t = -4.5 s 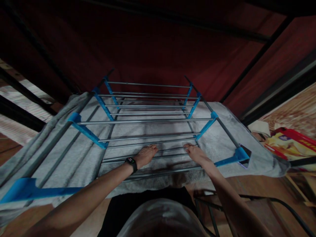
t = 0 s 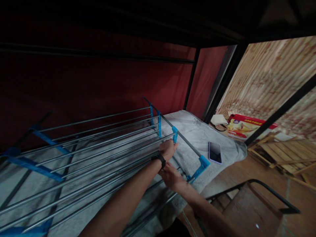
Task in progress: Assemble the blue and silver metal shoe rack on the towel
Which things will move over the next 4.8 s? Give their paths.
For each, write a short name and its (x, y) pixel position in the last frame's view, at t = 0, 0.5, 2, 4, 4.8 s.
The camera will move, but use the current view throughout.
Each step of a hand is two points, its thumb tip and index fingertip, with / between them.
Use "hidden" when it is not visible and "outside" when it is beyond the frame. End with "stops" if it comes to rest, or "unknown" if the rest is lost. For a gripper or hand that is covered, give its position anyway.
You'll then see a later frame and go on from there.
silver metal rod: (126, 171) (126, 173) (124, 168) (111, 176) (117, 169)
blue and silver shoe rack: (116, 160) (116, 161) (117, 160) (106, 169) (109, 160)

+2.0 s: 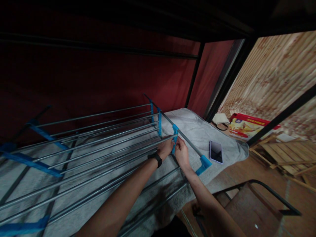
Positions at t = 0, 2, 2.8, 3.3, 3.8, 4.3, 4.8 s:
silver metal rod: (123, 166) (110, 173) (116, 167) (119, 163) (122, 165) (121, 166) (123, 171)
blue and silver shoe rack: (116, 158) (109, 165) (111, 158) (114, 154) (115, 155) stops
left hand: (173, 143)/(175, 141) (175, 145)/(177, 141) (174, 138)/(175, 138) (172, 135)/(174, 134) (170, 136)/(171, 137) (171, 135)/(171, 136) (165, 154)/(168, 148)
right hand: (177, 146)/(173, 137) (175, 140)/(173, 136) (176, 139)/(175, 140) (175, 136)/(172, 133) (174, 136)/(171, 133) (173, 136)/(170, 134) (175, 149)/(174, 140)

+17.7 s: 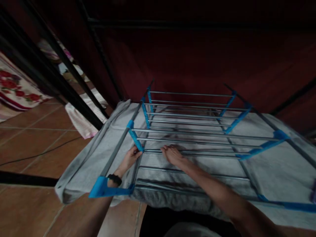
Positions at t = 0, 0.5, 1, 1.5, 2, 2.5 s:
right hand: (164, 152)/(163, 152) (162, 149)/(160, 146) stops

